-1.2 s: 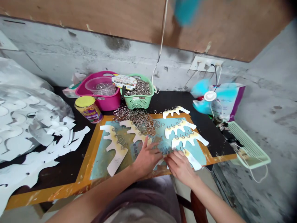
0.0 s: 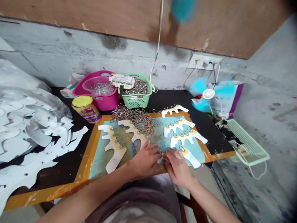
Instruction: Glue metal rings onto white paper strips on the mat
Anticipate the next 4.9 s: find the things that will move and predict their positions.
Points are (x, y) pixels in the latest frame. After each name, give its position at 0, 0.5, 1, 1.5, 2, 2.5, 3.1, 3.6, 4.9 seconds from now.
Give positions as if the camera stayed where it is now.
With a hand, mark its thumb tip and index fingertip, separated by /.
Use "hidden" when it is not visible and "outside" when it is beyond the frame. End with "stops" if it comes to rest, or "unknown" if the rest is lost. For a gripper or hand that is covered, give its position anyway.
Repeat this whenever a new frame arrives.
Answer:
white paper strip with metal rings: (172, 154) (172, 155) (172, 154) (172, 155) (171, 155) (171, 156) (167, 158) (165, 165) (168, 153)
left hand: (159, 159)/(163, 157) (159, 156)/(159, 158) (157, 158)/(157, 158) (156, 166)/(158, 161) (159, 170)/(160, 162) (159, 175)/(163, 161) (155, 176)/(161, 165) (160, 184)/(161, 181) (167, 151)/(163, 150)
right hand: (169, 163)/(163, 157) (166, 164)/(160, 158) (163, 160)/(157, 152) (166, 166)/(160, 162) (162, 165)/(161, 167) (161, 171)/(162, 155) (173, 154)/(167, 148) (170, 157)/(168, 158) (172, 149)/(170, 149)

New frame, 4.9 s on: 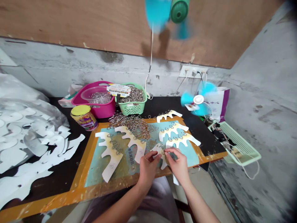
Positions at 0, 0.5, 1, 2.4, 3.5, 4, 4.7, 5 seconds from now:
white paper strip with metal rings: (163, 156) (161, 154) (158, 166) (165, 167) stops
left hand: (162, 154)/(159, 154) (160, 156)/(153, 155) (155, 171)/(150, 157) (159, 164)/(160, 167) (158, 164)/(160, 167) (159, 165)/(162, 167) stops
right hand: (167, 152)/(165, 152) (164, 152)/(161, 151) (162, 161)/(160, 164) (167, 165)/(160, 161) (165, 164)/(163, 168) (166, 165)/(162, 165) (167, 175)/(162, 169) (165, 175)/(162, 171)

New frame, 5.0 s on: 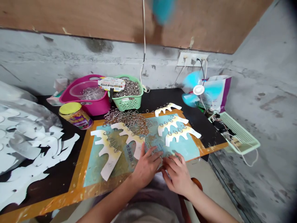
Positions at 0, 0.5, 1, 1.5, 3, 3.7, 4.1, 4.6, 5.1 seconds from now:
left hand: (161, 161)/(161, 162) (159, 161)/(161, 163) (159, 158)/(166, 158) (159, 158)/(166, 156) (158, 158)/(162, 159) (165, 166)/(163, 161) (160, 160)/(158, 163) (158, 158)/(159, 161) (158, 168)/(160, 163)
right hand: (165, 170)/(162, 166) (166, 172)/(163, 162) (168, 171)/(165, 161) (165, 172)/(160, 162) (165, 164)/(158, 150) (167, 164)/(164, 149) (166, 168)/(164, 155) (164, 164)/(163, 167) (167, 169)/(163, 165)

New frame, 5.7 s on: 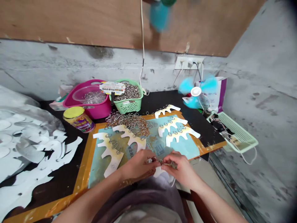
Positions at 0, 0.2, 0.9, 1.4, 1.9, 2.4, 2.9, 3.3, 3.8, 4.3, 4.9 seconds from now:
white paper strip with metal rings: (162, 170) (162, 181) (154, 163) (153, 165) (154, 165) (152, 166) (147, 167) (146, 168) (145, 166) (147, 167) (145, 159)
left hand: (159, 163)/(157, 165) (162, 172)/(158, 177) (154, 165)/(150, 168) (153, 163)/(149, 174) (152, 167)/(150, 170) (154, 164)/(151, 172) (149, 160)/(147, 167) (149, 162)/(140, 176) (149, 164)/(148, 166) (149, 160)/(142, 173) (146, 161)/(147, 164)
right hand: (163, 165)/(165, 168) (163, 178)/(169, 179) (158, 163)/(163, 169) (154, 171)/(157, 174) (154, 171)/(157, 176) (154, 172)/(157, 175) (154, 170)/(150, 167) (153, 168)/(148, 171) (151, 168)/(146, 171) (157, 166)/(152, 169) (152, 158)/(152, 162)

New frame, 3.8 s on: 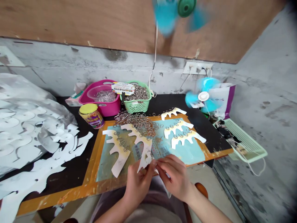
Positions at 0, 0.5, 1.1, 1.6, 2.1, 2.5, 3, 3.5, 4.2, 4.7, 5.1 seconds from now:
white paper strip with metal rings: (154, 165) (156, 166) (154, 158) (150, 155) (149, 157) (146, 153) (144, 154) (143, 153) (146, 154) (145, 154) (142, 149)
left hand: (157, 163)/(156, 165) (158, 159)/(150, 171) (155, 159)/(155, 163) (149, 157)/(150, 156) (153, 155)/(148, 169) (151, 153)/(146, 166) (145, 154)/(145, 165) (145, 156)/(148, 160) (146, 155)/(148, 164) (146, 156)/(145, 163) (147, 148)/(145, 163)
right hand: (160, 167)/(155, 169) (165, 165)/(161, 168) (161, 157)/(160, 161) (156, 159)/(156, 157) (161, 158)/(157, 160) (162, 154)/(164, 161) (153, 157)/(154, 163) (151, 155)/(156, 163) (151, 156)/(157, 163) (154, 152)/(150, 153) (154, 153)/(153, 157)

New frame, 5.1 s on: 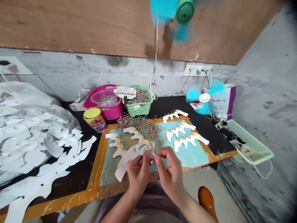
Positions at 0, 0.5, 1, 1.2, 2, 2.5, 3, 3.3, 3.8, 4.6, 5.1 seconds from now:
white paper strip with metal rings: (146, 152) (147, 153) (152, 156) (152, 157) (158, 173) (156, 174) (154, 182) (152, 181) (153, 181) (157, 167) (158, 166)
left hand: (150, 151)/(149, 166) (150, 151)/(144, 167) (151, 155)/(146, 165) (153, 156)/(151, 163) (165, 178)/(154, 176) (162, 176)/(155, 175) (163, 171)/(162, 181) (161, 173)/(156, 182) (156, 169)/(159, 178) (154, 159)/(154, 160) (158, 163)/(156, 166)
right hand: (158, 156)/(157, 160) (157, 154)/(156, 155) (156, 160)/(162, 168) (157, 164)/(164, 172) (160, 167)/(159, 170) (163, 160)/(167, 166) (164, 155)/(165, 168) (157, 171)/(163, 169) (159, 155)/(163, 167) (161, 163)/(159, 163) (164, 157)/(161, 157)

